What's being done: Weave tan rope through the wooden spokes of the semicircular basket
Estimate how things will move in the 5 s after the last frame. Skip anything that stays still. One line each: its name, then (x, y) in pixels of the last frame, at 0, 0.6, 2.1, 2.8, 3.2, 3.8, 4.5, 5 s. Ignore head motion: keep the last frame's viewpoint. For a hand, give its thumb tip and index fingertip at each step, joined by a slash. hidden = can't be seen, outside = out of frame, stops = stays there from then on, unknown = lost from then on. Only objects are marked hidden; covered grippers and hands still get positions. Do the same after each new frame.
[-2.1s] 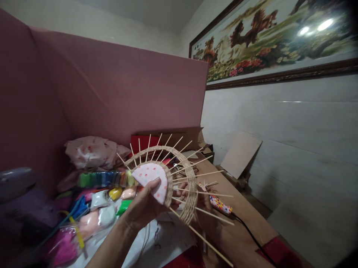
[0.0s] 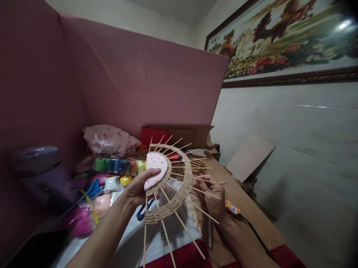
semicircular woven basket with wooden spokes: (167, 177) (165, 179) (166, 189) (159, 189) (159, 191) (167, 200) (163, 198) (161, 198)
tan rope strand: (193, 203) (193, 202) (195, 207) (198, 194) (201, 188) (205, 189) (204, 186) (204, 184)
left hand: (160, 172)/(165, 173) (157, 172)/(162, 174) (158, 179)/(163, 190) (154, 180)/(158, 190) (154, 182)/(156, 196) (159, 188)/(161, 205) (155, 187)/(157, 203) (156, 186)/(157, 202)
right hand: (198, 180)/(197, 180) (199, 178)/(198, 180) (200, 177)/(198, 179) (211, 173)/(210, 173) (215, 170)/(214, 171) (207, 172)/(207, 174) (209, 171)/(208, 174) (213, 169)/(213, 172)

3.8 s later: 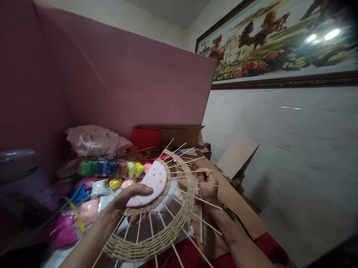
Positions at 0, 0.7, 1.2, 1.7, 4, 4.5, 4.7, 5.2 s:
semicircular woven basket with wooden spokes: (158, 201) (155, 199) (152, 200) (153, 201) (174, 206) (169, 168) (168, 159) (160, 150)
tan rope strand: (196, 188) (195, 184) (195, 183) (197, 185) hidden hidden hidden (175, 225)
left hand: (150, 190)/(152, 207) (146, 188)/(148, 204) (147, 188)/(148, 203) (147, 191)/(150, 202) (164, 202)/(168, 211) (166, 168)/(170, 165) (164, 157)/(166, 155) (169, 157)/(171, 157)
right hand: (198, 171)/(198, 172) (200, 169)/(199, 172) (203, 168)/(203, 171) (210, 165)/(210, 169) unknown

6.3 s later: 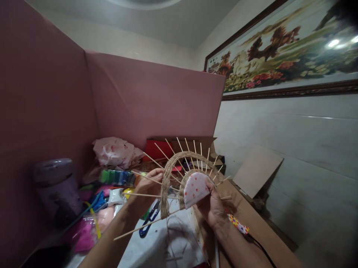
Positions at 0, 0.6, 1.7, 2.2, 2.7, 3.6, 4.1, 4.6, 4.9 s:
semicircular woven basket with wooden spokes: (191, 179) (191, 179) (187, 179) (189, 178) (200, 173) (203, 173) (203, 170) (204, 170) (206, 172)
tan rope strand: (169, 234) (168, 233) (165, 227) (165, 235) (150, 233) (138, 229) (145, 238) (141, 244) (137, 243)
left hand: (163, 175)/(168, 173) (165, 182)/(165, 180) (159, 180)/(161, 177) (158, 184)/(162, 181) (148, 177)/(153, 184) (144, 174)/(145, 173) (160, 188)/(164, 191) (156, 187)/(160, 186) (152, 181)/(154, 190)
right hand: (205, 181)/(202, 175) (206, 182)/(204, 177) (203, 183)/(199, 178) (206, 182)/(200, 178) (215, 180)/(209, 176) (219, 180)/(214, 175) (219, 179)/(215, 174) (221, 179)/(215, 176) (223, 178)/(217, 175)

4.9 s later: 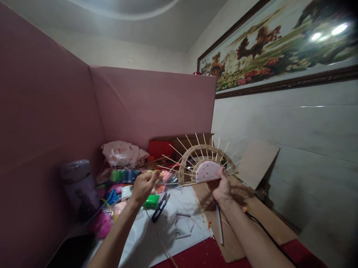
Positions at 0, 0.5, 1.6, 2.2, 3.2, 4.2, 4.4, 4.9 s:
semicircular woven basket with wooden spokes: (206, 163) (202, 162) (200, 163) (198, 165) (197, 171) (197, 167) stops
tan rope strand: (152, 223) (157, 224) (159, 236) (162, 240) (156, 242) (152, 237) (155, 237) (154, 237)
left hand: (159, 172)/(162, 182) (149, 176)/(168, 182) (170, 188)/(172, 186) (166, 189)/(167, 191) (168, 191)/(167, 193) (171, 194)/(170, 193) (170, 191)/(171, 188) (172, 192)/(171, 192)
right hand: (221, 167)/(216, 165) (219, 167)/(213, 167) (216, 169)/(210, 168) (213, 169)/(208, 169) stops

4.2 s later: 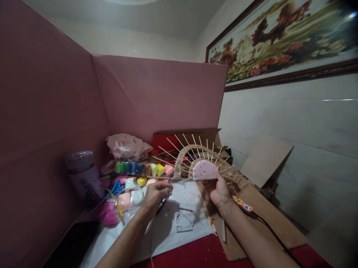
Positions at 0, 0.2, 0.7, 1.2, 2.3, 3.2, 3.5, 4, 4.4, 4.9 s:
semicircular woven basket with wooden spokes: (201, 162) (201, 162) (201, 163) (201, 163) (200, 163) (199, 164) (199, 164) (199, 168) (198, 171) (198, 173)
tan rope strand: (153, 229) (156, 230) (155, 230) (164, 230) (168, 225) (168, 227) (162, 229) (161, 227) (160, 228) (160, 232)
left hand: (173, 189)/(172, 187) (172, 186)/(173, 182) (174, 186)/(174, 187) (174, 183)/(178, 184) (172, 182)/(172, 182) (172, 183)/(172, 185) (170, 183)/(171, 182) (156, 177)/(158, 175) (152, 173)/(153, 173) (149, 173)/(152, 174)
right hand: (216, 167)/(211, 167) (217, 167)/(211, 166) (216, 167)/(211, 167) (217, 167)/(212, 167) (216, 167)/(211, 167) (215, 167)/(210, 167) (213, 168)/(209, 167) (211, 169)/(210, 169) stops

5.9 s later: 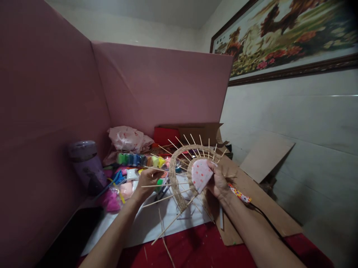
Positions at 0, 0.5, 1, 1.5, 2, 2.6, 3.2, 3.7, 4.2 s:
semicircular woven basket with wooden spokes: (194, 170) (191, 171) (192, 173) (194, 172) (195, 172) (195, 169) (196, 168) (198, 164) (198, 164)
left hand: (163, 174)/(166, 173) (162, 175)/(165, 174) (161, 173)/(162, 171) (160, 174)/(163, 171) (160, 170)/(161, 169) (155, 163)/(155, 165) (152, 163)/(153, 165) (148, 162)/(149, 163) (160, 177)/(159, 177)

